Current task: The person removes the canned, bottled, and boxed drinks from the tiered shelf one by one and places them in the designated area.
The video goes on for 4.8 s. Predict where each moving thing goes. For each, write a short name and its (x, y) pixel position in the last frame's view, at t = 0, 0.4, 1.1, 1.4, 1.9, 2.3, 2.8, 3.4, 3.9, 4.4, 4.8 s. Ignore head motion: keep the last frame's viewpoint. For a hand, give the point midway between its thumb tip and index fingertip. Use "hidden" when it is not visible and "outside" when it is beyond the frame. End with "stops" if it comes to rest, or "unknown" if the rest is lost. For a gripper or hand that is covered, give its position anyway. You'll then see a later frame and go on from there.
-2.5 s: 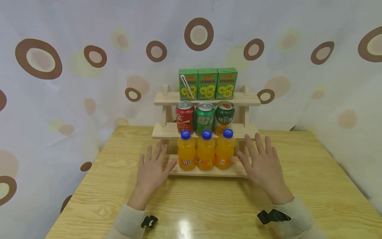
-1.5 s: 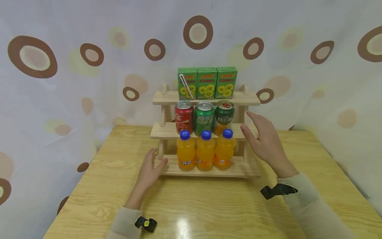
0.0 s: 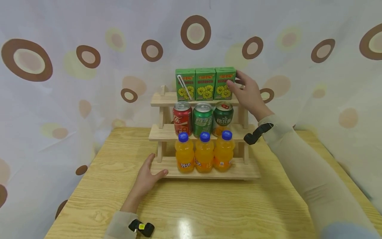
green chrysanthemum tea carton: (224, 84) (224, 84) (230, 84) (239, 83) (261, 84) (274, 87) (278, 99) (266, 118) (260, 127) stops
right hand: (231, 78) (230, 75) (236, 76) (246, 75) (267, 77) (280, 79) (284, 92) (272, 112) (265, 121) (266, 124) (273, 121)

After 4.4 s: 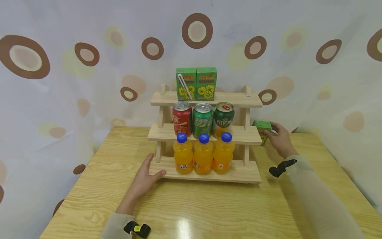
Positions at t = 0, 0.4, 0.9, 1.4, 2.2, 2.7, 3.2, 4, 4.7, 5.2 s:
green chrysanthemum tea carton: (206, 84) (206, 84) (206, 84) (206, 84) (206, 84) (206, 84) (206, 84) (206, 84) (209, 85) (222, 86)
right hand: (268, 126) (276, 123) (281, 118) (272, 110) (245, 99) (234, 89) (226, 80) (215, 71) (215, 72) (228, 74)

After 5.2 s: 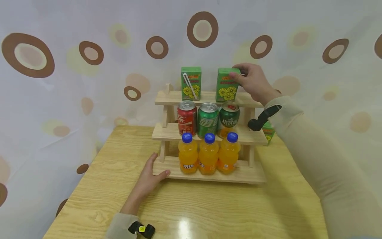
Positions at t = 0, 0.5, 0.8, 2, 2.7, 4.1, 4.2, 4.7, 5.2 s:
green chrysanthemum tea carton: (227, 85) (242, 87) (251, 87) (288, 108) (295, 124) (289, 135) (288, 136) (284, 134) (282, 135)
right hand: (233, 73) (247, 75) (255, 76) (294, 95) (300, 112) (296, 124) (294, 124) (291, 124) (288, 126)

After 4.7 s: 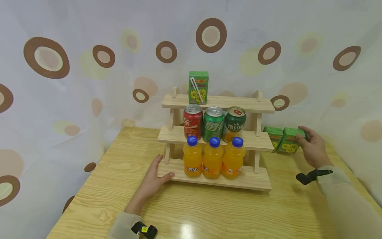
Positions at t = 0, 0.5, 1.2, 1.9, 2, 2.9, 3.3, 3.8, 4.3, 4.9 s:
green chrysanthemum tea carton: (291, 141) (289, 141) (286, 140) (286, 149) stops
right hand: (299, 130) (295, 132) (302, 131) (308, 132) (306, 131) (289, 119) (278, 113) (267, 106) (254, 99) (240, 91)

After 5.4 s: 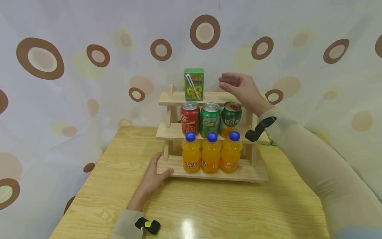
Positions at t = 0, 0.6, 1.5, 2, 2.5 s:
green chrysanthemum tea carton with white straw: (194, 84) (194, 84) (194, 84) (201, 85) (218, 86)
right hand: (224, 81) (214, 73) (203, 71) (207, 74) (225, 74)

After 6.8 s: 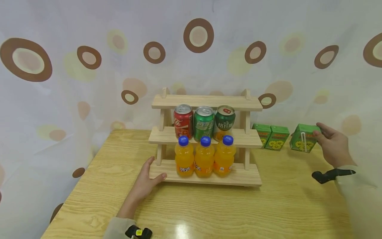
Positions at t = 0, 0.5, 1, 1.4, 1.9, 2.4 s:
green chrysanthemum tea carton with white straw: (305, 138) (299, 139) (296, 142) stops
right hand: (314, 126) (310, 128) (308, 130) stops

